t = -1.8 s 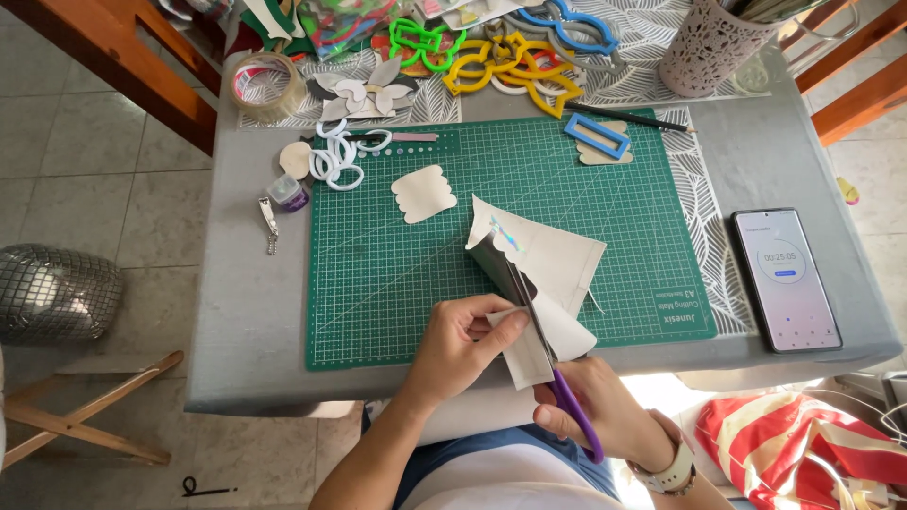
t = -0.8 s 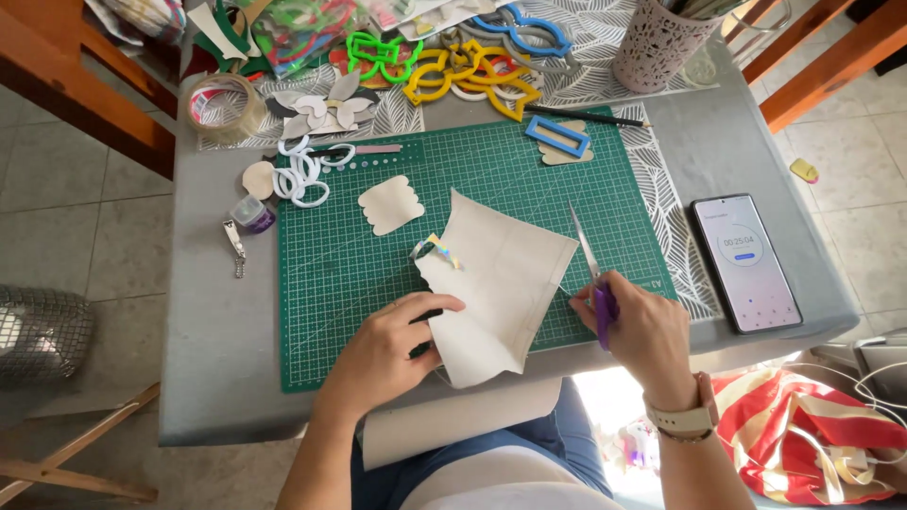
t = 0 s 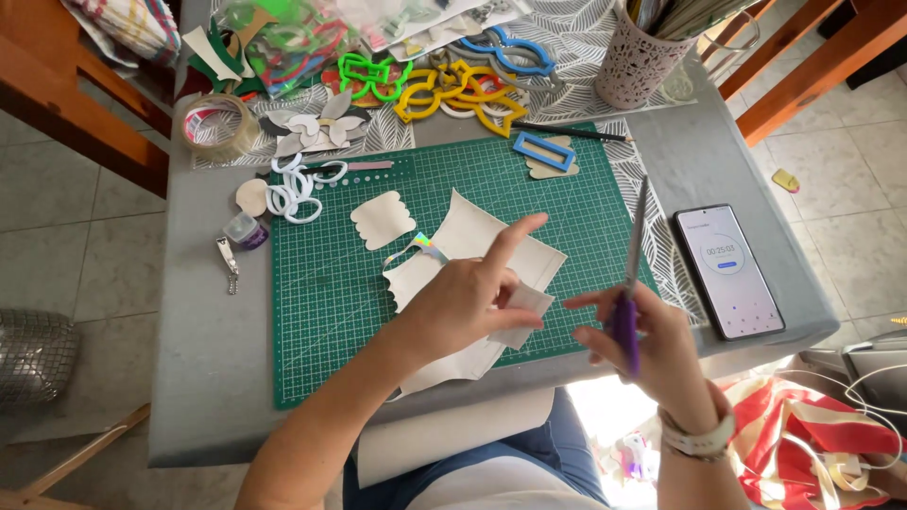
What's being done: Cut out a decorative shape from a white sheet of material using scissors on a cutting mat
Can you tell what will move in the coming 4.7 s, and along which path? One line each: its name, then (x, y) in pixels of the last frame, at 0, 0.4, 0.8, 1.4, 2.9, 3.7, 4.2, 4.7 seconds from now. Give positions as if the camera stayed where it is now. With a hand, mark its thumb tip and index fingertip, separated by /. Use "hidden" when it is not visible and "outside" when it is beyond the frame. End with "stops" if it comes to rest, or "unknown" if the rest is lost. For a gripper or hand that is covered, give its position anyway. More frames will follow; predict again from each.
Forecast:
purple-handled scissors: (629, 290) (619, 268) (609, 314) (581, 320) (572, 323) (578, 324) (589, 352) (667, 370)
small white rectangular piece: (522, 315) (534, 268) (560, 249) (563, 258) (550, 261) (555, 275) (571, 300) (571, 279)
left hand: (541, 323)/(538, 220) (554, 274)/(545, 263) (576, 251)/(573, 249) (578, 260)/(555, 273) (564, 265)/(553, 269) (572, 277)/(549, 285) (589, 301)/(576, 306) (588, 279)/(583, 281)
right hand: (578, 339)/(604, 325) (551, 299)/(585, 299) (574, 356)/(568, 343) (551, 361)/(551, 353) (541, 358)/(549, 362) (545, 358)/(556, 367) (557, 371)/(562, 393) (684, 392)/(648, 408)

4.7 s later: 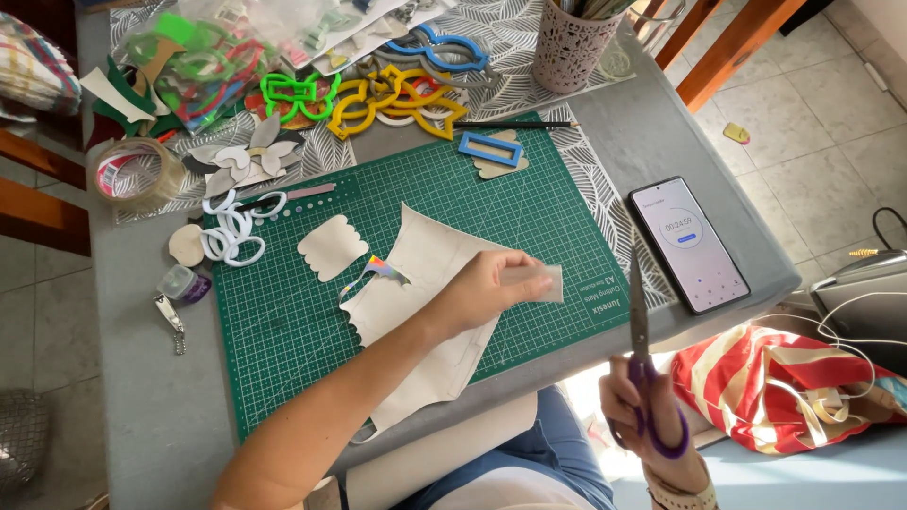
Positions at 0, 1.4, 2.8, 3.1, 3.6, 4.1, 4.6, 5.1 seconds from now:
purple-handled scissors: (642, 361) (617, 286) (533, 348) (518, 342) (521, 342) stops
small white rectangular piece: (533, 283) (518, 276) (500, 243) (510, 255) (517, 261) stops
left hand: (549, 282)/(546, 283) (534, 306)/(526, 287) (495, 280)/(491, 275) (504, 290)/(499, 290) (510, 296)/(505, 295) stops
right hand: (661, 384)/(630, 402) (546, 313)/(575, 326) (512, 401)/(515, 384) (491, 395)/(503, 378) (494, 391)/(506, 379) (494, 391)/(508, 380) (497, 391)/(513, 380) (498, 391)/(518, 384)

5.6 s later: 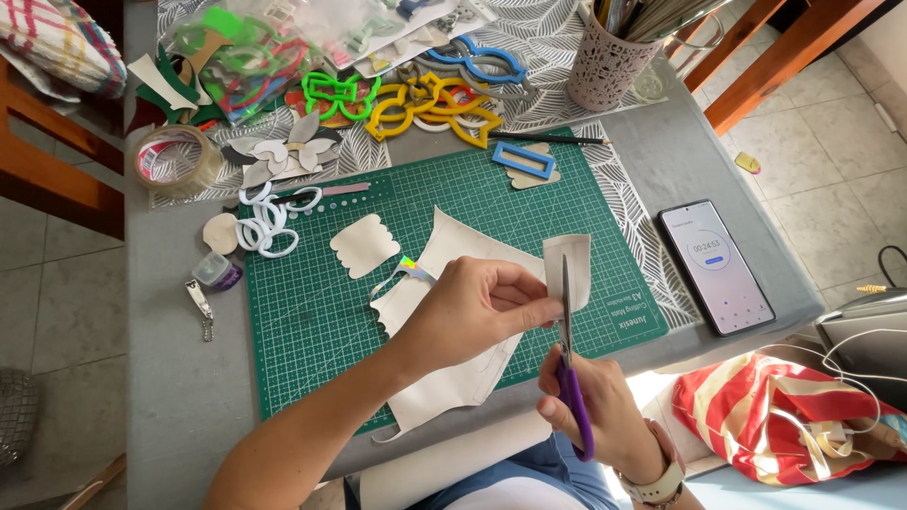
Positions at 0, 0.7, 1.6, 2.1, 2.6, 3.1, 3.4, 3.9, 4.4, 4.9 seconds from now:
purple-handled scissors: (567, 350) (566, 350) (564, 350) (564, 348) (561, 349) (559, 348) (559, 347) (550, 339) (595, 326) (613, 302)
small white rectangular piece: (568, 273) (567, 285) (569, 299) (569, 297) (571, 310) (569, 307) (571, 310) (549, 300) (534, 293) (547, 269)
left hand: (558, 310)/(554, 303) (556, 306)/(549, 307) (555, 303)/(549, 298) (552, 302)/(550, 298) (555, 304)/(550, 301) (555, 303)/(551, 301) (554, 306)/(551, 308) (532, 293)/(531, 299) (519, 298)/(521, 274) (536, 272)/(539, 265)
right hand: (541, 399)/(555, 398) (537, 401)/(552, 396) (537, 402)/(549, 393) (538, 398)/(553, 399) (537, 399)/(549, 389) (536, 396)/(550, 396) (535, 386)/(550, 389) (529, 366)/(548, 388) (570, 356)/(578, 378) (565, 325)/(560, 318)

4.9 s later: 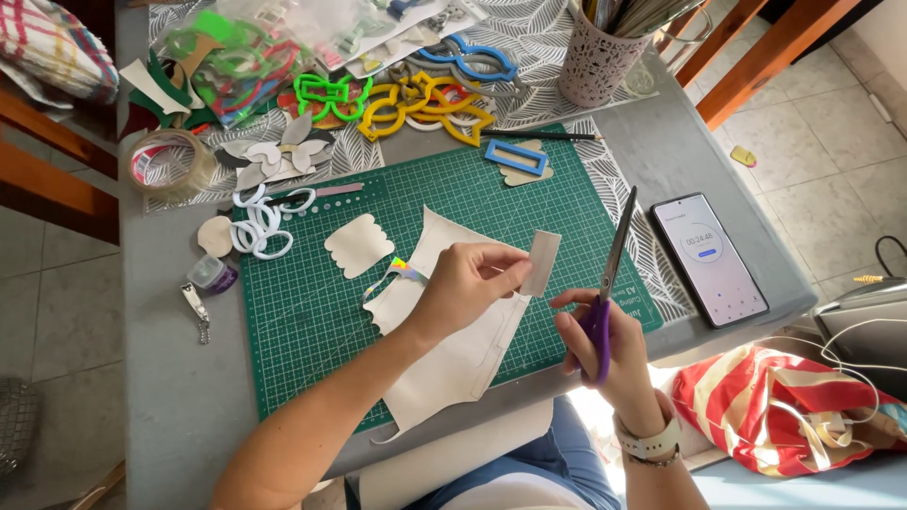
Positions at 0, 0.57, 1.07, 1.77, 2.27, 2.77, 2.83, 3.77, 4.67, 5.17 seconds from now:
purple-handled scissors: (605, 295) (601, 284) (551, 334) (556, 336) stops
small white rectangular piece: (540, 264) (543, 252) (536, 247) (541, 252) (542, 253) (538, 262) (542, 267) (533, 274) (541, 290) (544, 299)
left hand: (529, 267)/(532, 260) (545, 282)/(542, 274) (539, 278)/(535, 275) (543, 284)/(542, 281) (544, 287)/(547, 280) (542, 276)/(539, 272) (545, 284)/(546, 273) (540, 273)/(540, 264) (547, 275)/(543, 268) (548, 283)/(545, 275)
right hand: (558, 319)/(554, 312) (551, 313)/(553, 309) (525, 384)/(531, 369) (529, 379)/(540, 372) (529, 378)/(544, 381) (527, 384)/(543, 378) (529, 383)/(544, 375) (525, 385)/(542, 384) (527, 382)/(543, 384) (530, 377)/(546, 379)

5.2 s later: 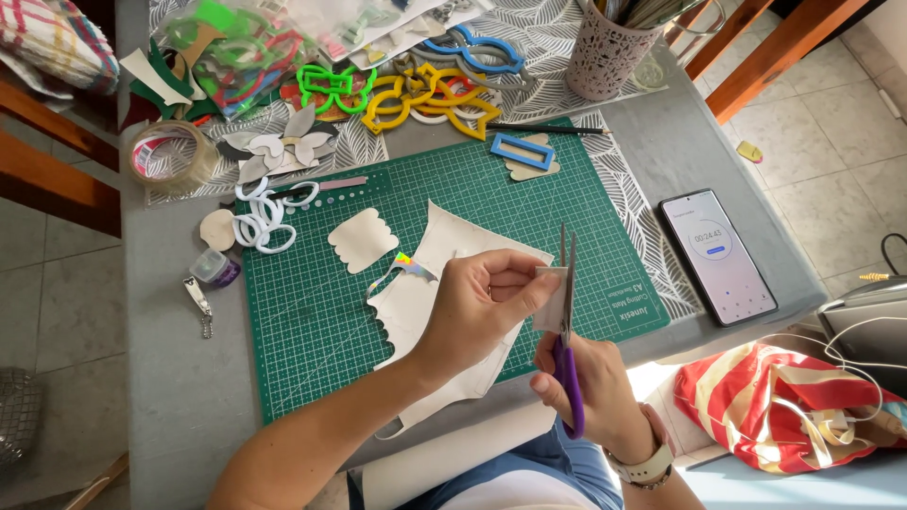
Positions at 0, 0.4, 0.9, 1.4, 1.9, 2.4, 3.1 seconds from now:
purple-handled scissors: (565, 333) (557, 325) (621, 326) (676, 317) (714, 331) (660, 295) (557, 337)
small white rectangular piece: (550, 297) (540, 291) (508, 279) (546, 288) (553, 283) (573, 280) (547, 250)
left hand: (555, 281)/(552, 273) (545, 271)/(547, 266) (518, 255)/(524, 254) (553, 276)/(555, 273) (555, 266)/(554, 277) (568, 305)/(561, 295) (544, 281)/(543, 282)
right hand: (535, 376)/(551, 378) (531, 360)/(545, 376) (657, 347)/(619, 378) (655, 339)/(633, 353) (666, 358)/(706, 371) (581, 307)/(614, 324) (536, 392)/(543, 371)

